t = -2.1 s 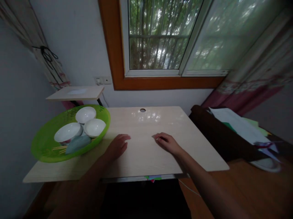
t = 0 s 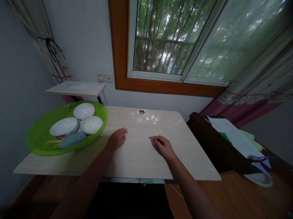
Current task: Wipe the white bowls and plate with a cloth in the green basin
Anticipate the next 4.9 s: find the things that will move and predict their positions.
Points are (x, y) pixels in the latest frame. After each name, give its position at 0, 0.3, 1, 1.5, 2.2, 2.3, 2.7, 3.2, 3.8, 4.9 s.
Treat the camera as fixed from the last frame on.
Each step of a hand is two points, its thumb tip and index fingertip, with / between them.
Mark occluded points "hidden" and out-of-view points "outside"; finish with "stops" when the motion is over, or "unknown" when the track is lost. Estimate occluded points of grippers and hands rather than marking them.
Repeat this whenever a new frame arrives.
left hand: (124, 135)/(129, 132) (124, 135)/(129, 132) (124, 136)/(129, 132) (125, 137)/(130, 132) (133, 146)/(136, 131) (133, 147)/(136, 132) (133, 148)/(135, 135) (133, 148)/(135, 135) unknown
right hand: (156, 140)/(153, 139) (156, 140)/(153, 139) (155, 141)/(151, 140) (154, 142)/(150, 139) (140, 149)/(138, 134) (138, 149)/(136, 133) unknown

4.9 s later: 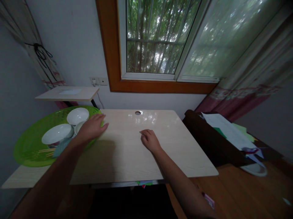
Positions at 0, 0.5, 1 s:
green plastic basin with white bowls and chopsticks: (60, 135) (60, 135) (93, 129)
left hand: (108, 124)/(106, 118) (103, 132)/(102, 126) (122, 138)/(125, 126)

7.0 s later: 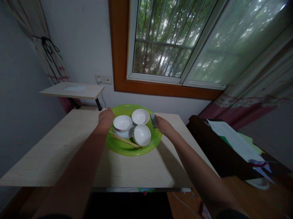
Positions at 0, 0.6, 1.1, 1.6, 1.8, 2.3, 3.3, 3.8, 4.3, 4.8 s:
blue-grey cloth: (153, 120) (156, 124) (151, 115) (155, 123) (156, 130) (155, 125) (152, 137) (153, 121) (154, 123) (155, 123)
right hand: (156, 121)/(155, 116) (157, 127)/(156, 126) (153, 116)/(151, 114) (157, 123)/(156, 124) (157, 131)/(157, 131) (156, 125)/(156, 126) (155, 137)/(157, 140) (154, 121)/(154, 121) (155, 123)/(154, 122) (155, 123)/(155, 123)

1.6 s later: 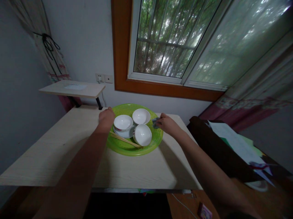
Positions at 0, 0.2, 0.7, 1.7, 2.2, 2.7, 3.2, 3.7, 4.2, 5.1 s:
blue-grey cloth: (155, 123) (157, 130) (156, 125) (153, 138) (154, 121) (155, 123) (155, 123) (152, 117) (154, 122) (152, 116)
right hand: (157, 124)/(156, 124) (158, 131)/(157, 132) (157, 125)/(156, 126) (155, 138)/(157, 140) (155, 121)/(155, 121) (155, 123)/(155, 123) (155, 124)/(155, 123) (152, 116)/(151, 116) (155, 122)/(154, 121) (152, 117)/(150, 116)

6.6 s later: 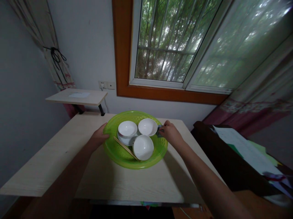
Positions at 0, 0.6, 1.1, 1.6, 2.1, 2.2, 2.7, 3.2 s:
blue-grey cloth: (160, 131) (157, 125) (161, 133) (161, 125) (159, 122) (159, 124) (154, 121) (157, 125)
right hand: (161, 132)/(160, 131) (157, 125)/(156, 124) (160, 133)/(158, 132) (162, 125)/(160, 125) (159, 124)/(156, 125) (160, 126)/(157, 127) (156, 124)/(154, 124) (158, 126)/(156, 126)

